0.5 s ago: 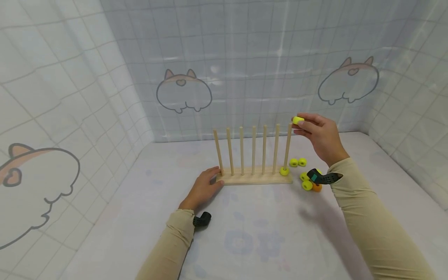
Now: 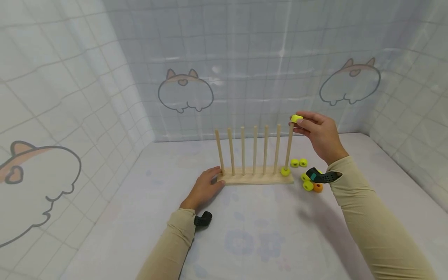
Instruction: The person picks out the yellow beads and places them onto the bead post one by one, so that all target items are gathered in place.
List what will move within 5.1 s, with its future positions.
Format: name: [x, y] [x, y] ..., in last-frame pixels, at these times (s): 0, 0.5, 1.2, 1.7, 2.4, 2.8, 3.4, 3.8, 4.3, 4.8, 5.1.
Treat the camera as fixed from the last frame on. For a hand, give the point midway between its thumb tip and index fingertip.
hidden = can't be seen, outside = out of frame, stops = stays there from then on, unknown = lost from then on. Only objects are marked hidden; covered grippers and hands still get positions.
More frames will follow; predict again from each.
yellow bead: [297, 118] [295, 119] [293, 121] [292, 122] [292, 124] [292, 125] [286, 167] stops
right hand: [290, 117] [289, 117] [287, 119] [286, 120] [286, 120] [286, 121] [293, 124] [302, 137] [310, 149] [316, 153] [317, 155]

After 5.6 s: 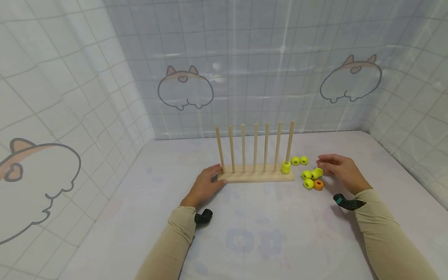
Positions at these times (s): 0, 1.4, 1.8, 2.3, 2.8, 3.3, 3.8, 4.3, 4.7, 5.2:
yellow bead: [319, 171] [318, 170] [320, 167] [319, 165] [321, 162] [317, 160] [315, 159] [318, 157] [318, 155] [315, 154]
right hand: [315, 161] [311, 170] [313, 165] [314, 162] [313, 161] [311, 158] [309, 158] [312, 157] [312, 155] [309, 152]

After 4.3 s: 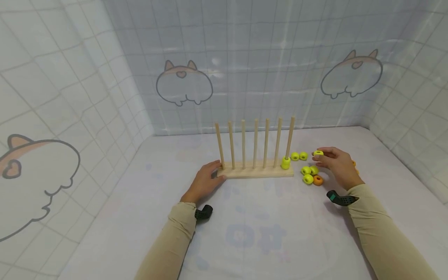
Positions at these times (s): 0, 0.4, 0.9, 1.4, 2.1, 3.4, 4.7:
yellow bead: [318, 153] [319, 152] [315, 150] [311, 150] [309, 149] [303, 141] [300, 133]
right hand: [312, 153] [312, 151] [309, 148] [306, 148] [303, 147] [296, 140] [294, 131]

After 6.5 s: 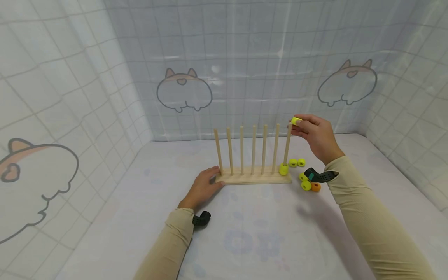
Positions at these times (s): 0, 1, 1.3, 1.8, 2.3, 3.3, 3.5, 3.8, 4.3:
yellow bead: [296, 121] [293, 118] [292, 118] [291, 120] [290, 121] [291, 122] [290, 130] [284, 163] [284, 163]
right hand: [289, 119] [286, 116] [285, 116] [283, 117] [283, 119] [284, 119] [284, 120] [288, 121] [296, 133]

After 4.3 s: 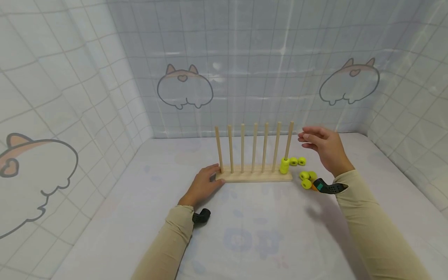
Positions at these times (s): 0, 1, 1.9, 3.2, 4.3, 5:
right hand: [298, 132] [305, 151] [308, 161] [307, 169] [305, 173] [306, 169]

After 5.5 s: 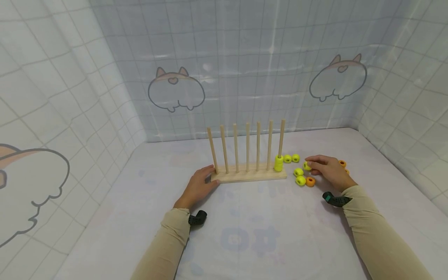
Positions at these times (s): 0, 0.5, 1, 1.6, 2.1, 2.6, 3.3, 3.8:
yellow bead: [307, 166] [309, 165] [311, 161] [311, 161] [311, 161] [309, 157] [308, 152] [304, 152]
right hand: [302, 162] [304, 160] [303, 161] [304, 161] [305, 160] [304, 156] [302, 150] [297, 151]

